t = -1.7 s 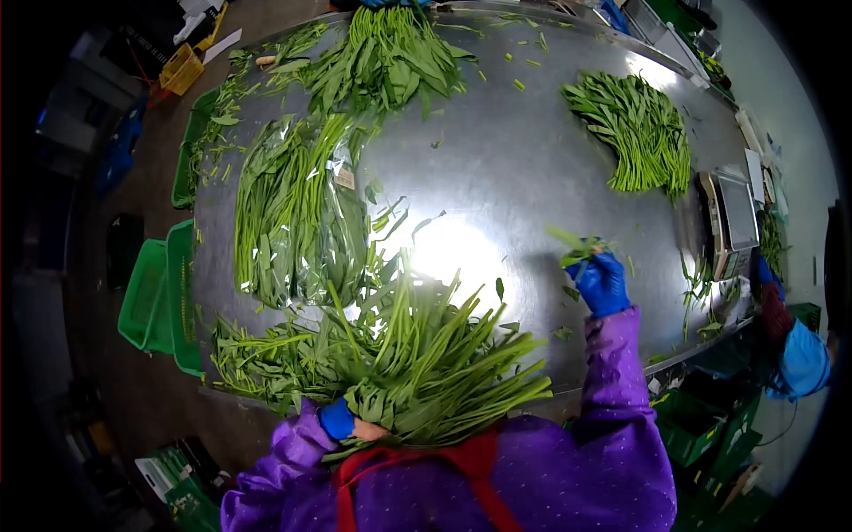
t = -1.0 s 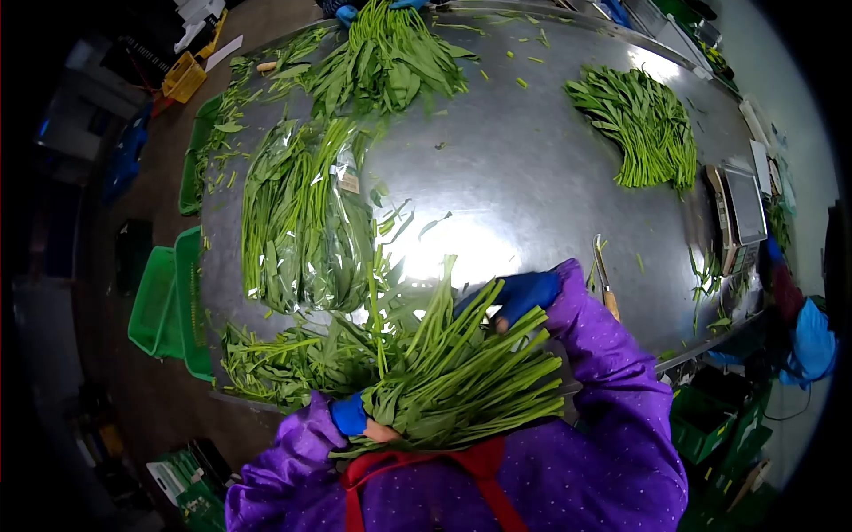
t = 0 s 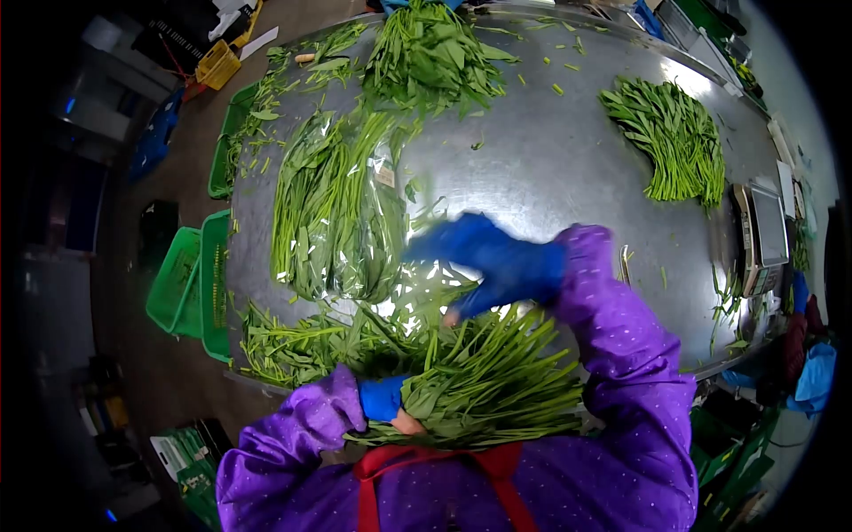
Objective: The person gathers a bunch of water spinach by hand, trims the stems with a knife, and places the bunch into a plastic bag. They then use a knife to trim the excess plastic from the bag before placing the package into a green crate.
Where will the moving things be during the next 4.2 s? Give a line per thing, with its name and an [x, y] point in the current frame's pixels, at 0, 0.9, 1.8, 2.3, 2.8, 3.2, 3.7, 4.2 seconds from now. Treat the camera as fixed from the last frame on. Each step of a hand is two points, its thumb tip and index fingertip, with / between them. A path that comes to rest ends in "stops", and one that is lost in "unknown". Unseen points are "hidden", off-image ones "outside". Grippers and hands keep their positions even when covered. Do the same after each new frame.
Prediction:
right hand: [452, 326]/[416, 254] [510, 258]/[487, 230] [499, 269]/[486, 277] [510, 303]/[481, 301] [541, 278]/[527, 275] [561, 271]/[543, 259] [562, 309]/[564, 305] [551, 301]/[549, 299]

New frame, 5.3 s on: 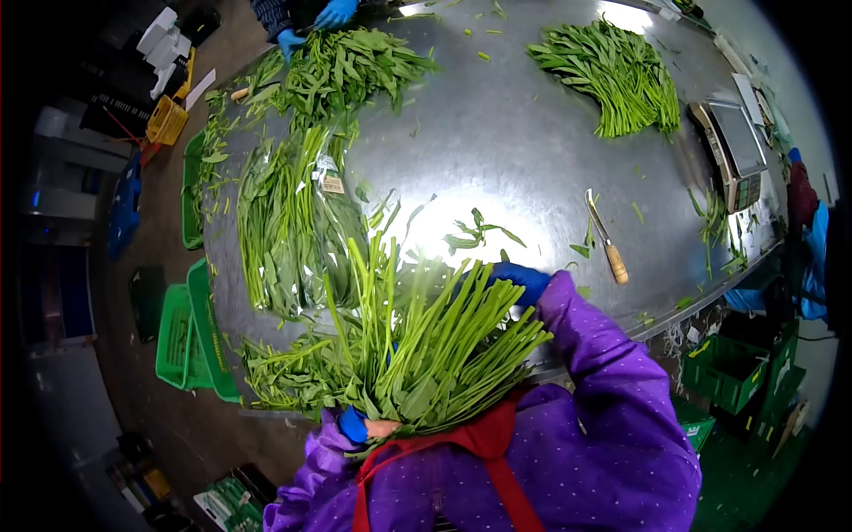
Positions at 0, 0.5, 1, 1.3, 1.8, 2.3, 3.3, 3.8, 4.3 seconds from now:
right hand: [483, 274]/[465, 279] [500, 282]/[480, 283] [490, 304]/[472, 298] [505, 229]/[500, 233] [463, 289]/[443, 290] [471, 292]/[453, 295] [497, 234]/[486, 229] [504, 362]/[478, 336] [553, 246]/[535, 262]

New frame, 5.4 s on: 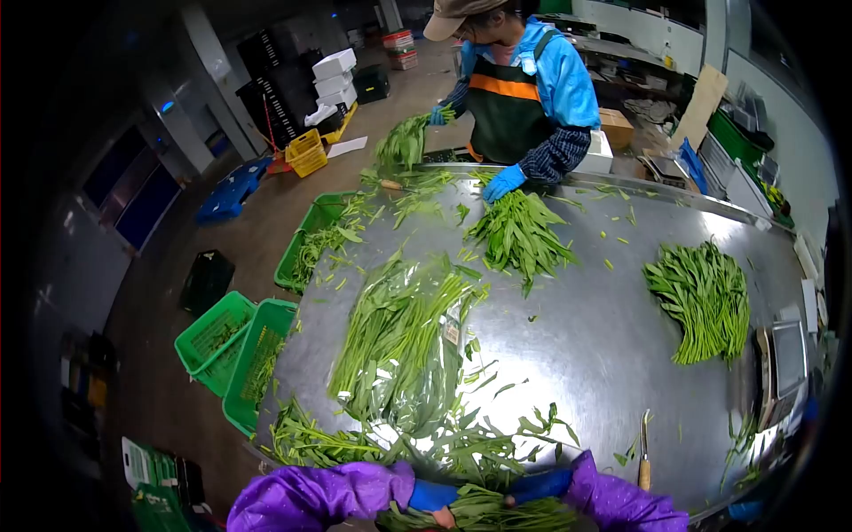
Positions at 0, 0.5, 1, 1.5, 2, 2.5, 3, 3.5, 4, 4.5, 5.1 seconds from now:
bunch of water spinach: [482, 505] [487, 482] [470, 464] [501, 470] [538, 419] [522, 402] [523, 409] [522, 413] [523, 415] [524, 413] [516, 409]
left hand: [464, 526]/[496, 505] [473, 486]/[502, 450] [273, 189]/[241, 177] [462, 468]/[481, 455] [525, 492]/[528, 463] [497, 461]/[508, 452] [480, 459]/[490, 450] [482, 464]/[491, 456] [498, 463]/[505, 459] [499, 464]/[507, 460] [485, 452]/[500, 448]
right hand: [508, 496]/[508, 470] [524, 478]/[514, 469] [528, 478]/[518, 467] [537, 506]/[527, 487] [532, 477]/[532, 449] [520, 447]/[517, 437] [547, 453]/[529, 439] [533, 457]/[527, 446] [522, 458]/[522, 444] [522, 457]/[526, 439] [582, 458]/[571, 451]

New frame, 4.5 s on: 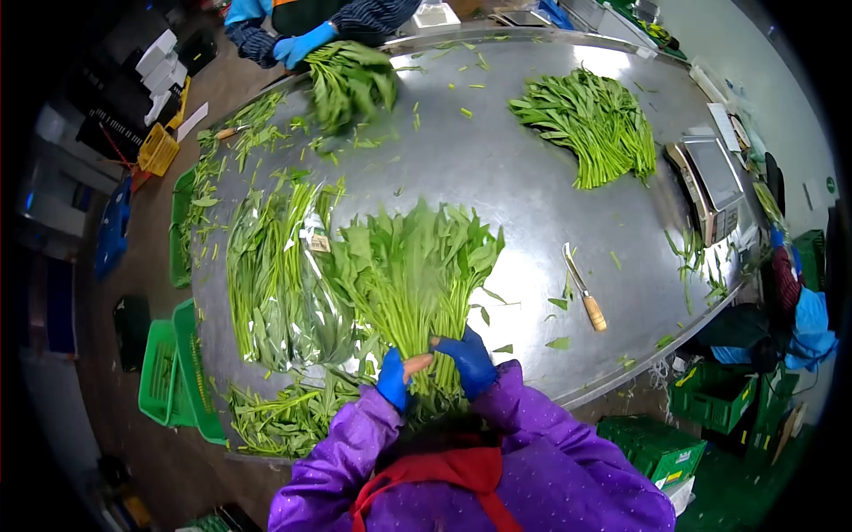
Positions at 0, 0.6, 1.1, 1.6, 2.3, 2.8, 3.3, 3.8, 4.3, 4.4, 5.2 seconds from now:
left hand: [422, 357]/[431, 348] [394, 351]/[412, 340] [417, 370]/[423, 343] [409, 367]/[413, 350] [423, 363]/[432, 355] [409, 355]/[430, 347] [414, 360]/[437, 350] [422, 374]/[442, 359] [431, 388]/[446, 375] [427, 388]/[440, 374] [435, 380]/[437, 356]
right hand: [436, 341]/[434, 320] [503, 320]/[489, 316] [450, 333]/[439, 330] [435, 351]/[428, 336] [434, 345]/[428, 333] [429, 349]/[422, 341] unknown

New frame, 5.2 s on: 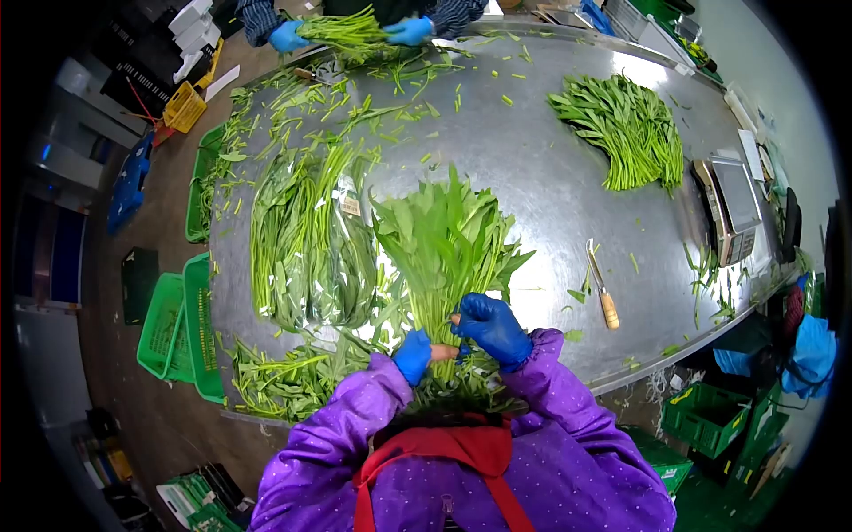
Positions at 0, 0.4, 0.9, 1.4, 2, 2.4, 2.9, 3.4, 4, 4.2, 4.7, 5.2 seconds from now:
bunch of water spinach: [443, 266] [439, 272] [429, 208] [481, 262] [503, 278] [538, 285] [526, 284] [521, 283] [519, 267] [508, 270] [505, 273] [520, 270]
left hand: [455, 352]/[458, 329] [442, 362]/[444, 334] [419, 313]/[404, 279] [457, 358]/[441, 303] [426, 337]/[421, 300] [457, 311]/[454, 299] [474, 301]/[468, 293] [461, 323]/[459, 311] [435, 337]/[419, 311] [467, 326]/[456, 308] [455, 322]/[447, 320] [403, 367]/[398, 367]
right hand: [456, 318]/[460, 321] [522, 287]/[513, 291] [434, 352]/[439, 298] [463, 306]/[433, 305] [518, 327]/[485, 323] [543, 343]/[513, 329] [520, 329]/[491, 322] [515, 323]/[484, 318] [506, 320]/[481, 313] [486, 326]/[469, 314] [497, 322]/[471, 314] [533, 314]/[501, 304]

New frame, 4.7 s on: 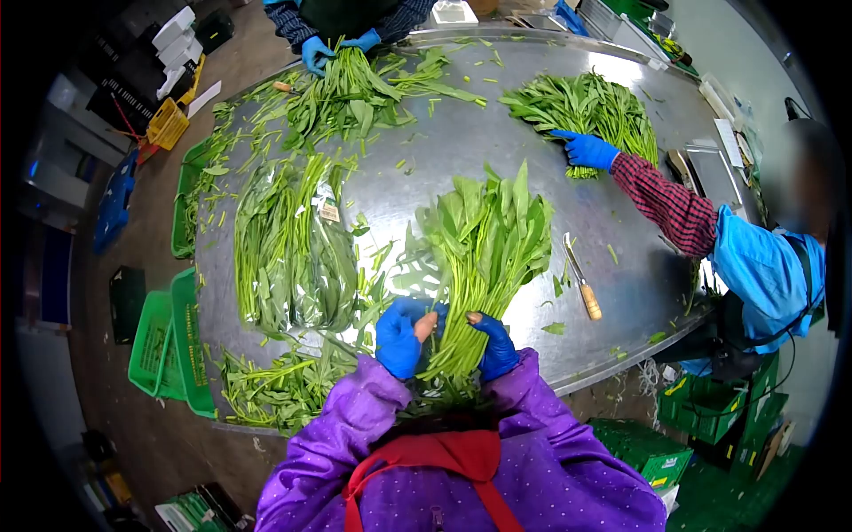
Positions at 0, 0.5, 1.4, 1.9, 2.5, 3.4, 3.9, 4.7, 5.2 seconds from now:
bunch of water spinach: [479, 266] [494, 262] [451, 295] [453, 297] [451, 297] [444, 293] [450, 295] stops
left hand: [433, 316]/[425, 315] [386, 364]/[381, 365] [450, 351]/[466, 344] [431, 341]/[459, 339] [436, 340]/[456, 345] [439, 345]/[465, 349] [447, 349]/[469, 349] [444, 362]/[458, 359] [463, 336]/[481, 339]
right hand: [474, 314]/[450, 309] [510, 304]/[477, 296] [470, 344]/[460, 341] [478, 345]/[459, 338] [451, 347]/[445, 338] [449, 348]/[453, 345] [467, 344]/[477, 355] [484, 336]/[485, 343] [479, 336]/[488, 335]

